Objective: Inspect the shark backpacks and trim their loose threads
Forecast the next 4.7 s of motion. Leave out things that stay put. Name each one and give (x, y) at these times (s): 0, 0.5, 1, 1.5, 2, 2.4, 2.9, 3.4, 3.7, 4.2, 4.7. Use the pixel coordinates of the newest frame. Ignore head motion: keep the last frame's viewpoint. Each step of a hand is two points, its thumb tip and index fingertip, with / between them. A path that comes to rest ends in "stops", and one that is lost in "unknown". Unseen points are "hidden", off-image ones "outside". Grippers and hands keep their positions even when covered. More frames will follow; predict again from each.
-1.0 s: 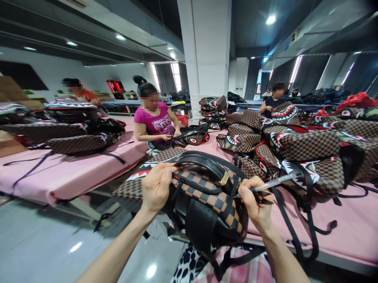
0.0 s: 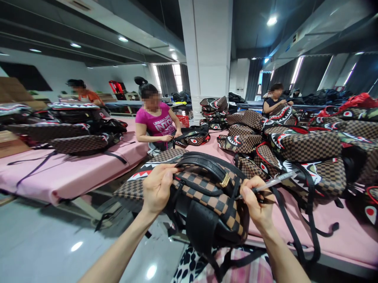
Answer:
silver pen: (269, 185) (266, 186) (268, 187) (269, 188) (268, 189) (266, 191) (268, 192) (268, 189) (268, 192) (269, 191) (270, 190)

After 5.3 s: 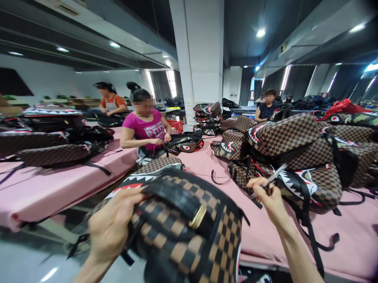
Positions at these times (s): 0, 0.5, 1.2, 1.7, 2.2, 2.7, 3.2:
checkered shark backpack: (180, 232) (195, 231) (219, 231) (191, 266) (192, 243) (218, 239) (217, 243)
silver pen: (270, 179) (212, 178) (212, 178) (212, 178) hidden hidden hidden
thread snips: (269, 189) (265, 199) (257, 223) (262, 238) (268, 257) (299, 213) (326, 231)
right hand: (254, 187)/(256, 194) (215, 180)/(217, 180) (254, 214)/(251, 199) (238, 241)/(228, 223) (251, 235)/(250, 228) (287, 206)/(288, 207) (283, 207)/(281, 205)

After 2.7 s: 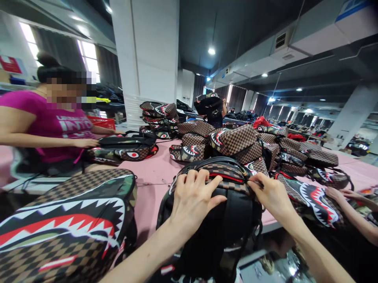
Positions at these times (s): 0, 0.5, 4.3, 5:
checkered shark backpack: (213, 220) (217, 218) (238, 227) (234, 244)
thread snips: (258, 183) (271, 185) hidden hidden
left hand: (221, 194)/(218, 179) (238, 210)/(233, 191) (240, 206)/(231, 204) (223, 187)/(223, 186)
right hand: (252, 181)/(251, 182) (252, 180)/(250, 181) (233, 184)/(234, 190) unknown

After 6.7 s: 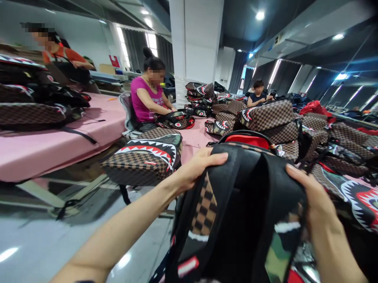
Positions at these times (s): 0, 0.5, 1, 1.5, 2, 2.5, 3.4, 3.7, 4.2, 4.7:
checkered shark backpack: (242, 216) (225, 183) stops
thread snips: hidden (246, 180) (242, 170) (247, 185) (255, 207) (253, 213) (236, 188) (246, 179) (246, 191) (239, 193)
left hand: (229, 161)/(232, 163) (220, 167)/(220, 166) (219, 160)/(218, 160) (211, 188)/(210, 185) (210, 209)/(208, 197) (236, 194)/(235, 192) (233, 196)/(231, 194) (232, 196)/(229, 190) (233, 191)/(232, 191) (231, 188)/(231, 192)

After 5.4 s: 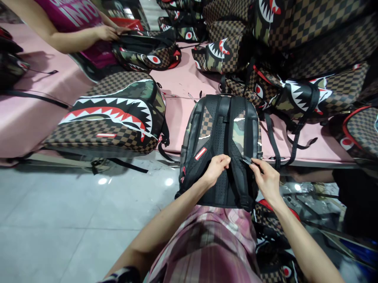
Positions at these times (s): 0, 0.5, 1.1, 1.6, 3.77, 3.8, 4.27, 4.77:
checkered shark backpack: (221, 152) (220, 153) (221, 152) (220, 152) (227, 135) (227, 133) (236, 147) (240, 167)
thread snips: (250, 163) (239, 162) (255, 166) (253, 166) (268, 118) (268, 118) (283, 126) (304, 136)
left hand: (231, 159)/(228, 165) (232, 158)/(229, 165) (230, 168)/(228, 169) (242, 175)/(238, 173) (246, 76)/(241, 91) (248, 74)/(244, 89) (283, 88)/(269, 101) (289, 99)/(281, 104)
right hand: (251, 165)/(248, 161) (240, 165)/(240, 161) (249, 166)/(249, 163) (246, 166)/(247, 169) (261, 117)/(261, 124) (260, 119)/(260, 126) (297, 152)/(287, 155) (297, 140)/(291, 144)

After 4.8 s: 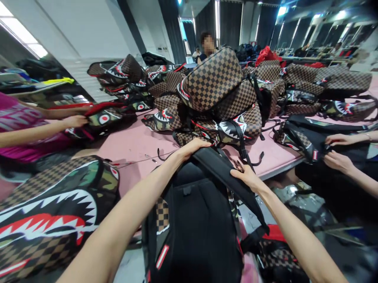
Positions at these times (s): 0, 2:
checkered shark backpack: (195, 220) (186, 210)
thread snips: (237, 166) (253, 220)
left hand: (215, 144)/(213, 148) (157, 146)/(162, 145)
right hand: (232, 172)/(233, 174) (241, 221)/(239, 215)

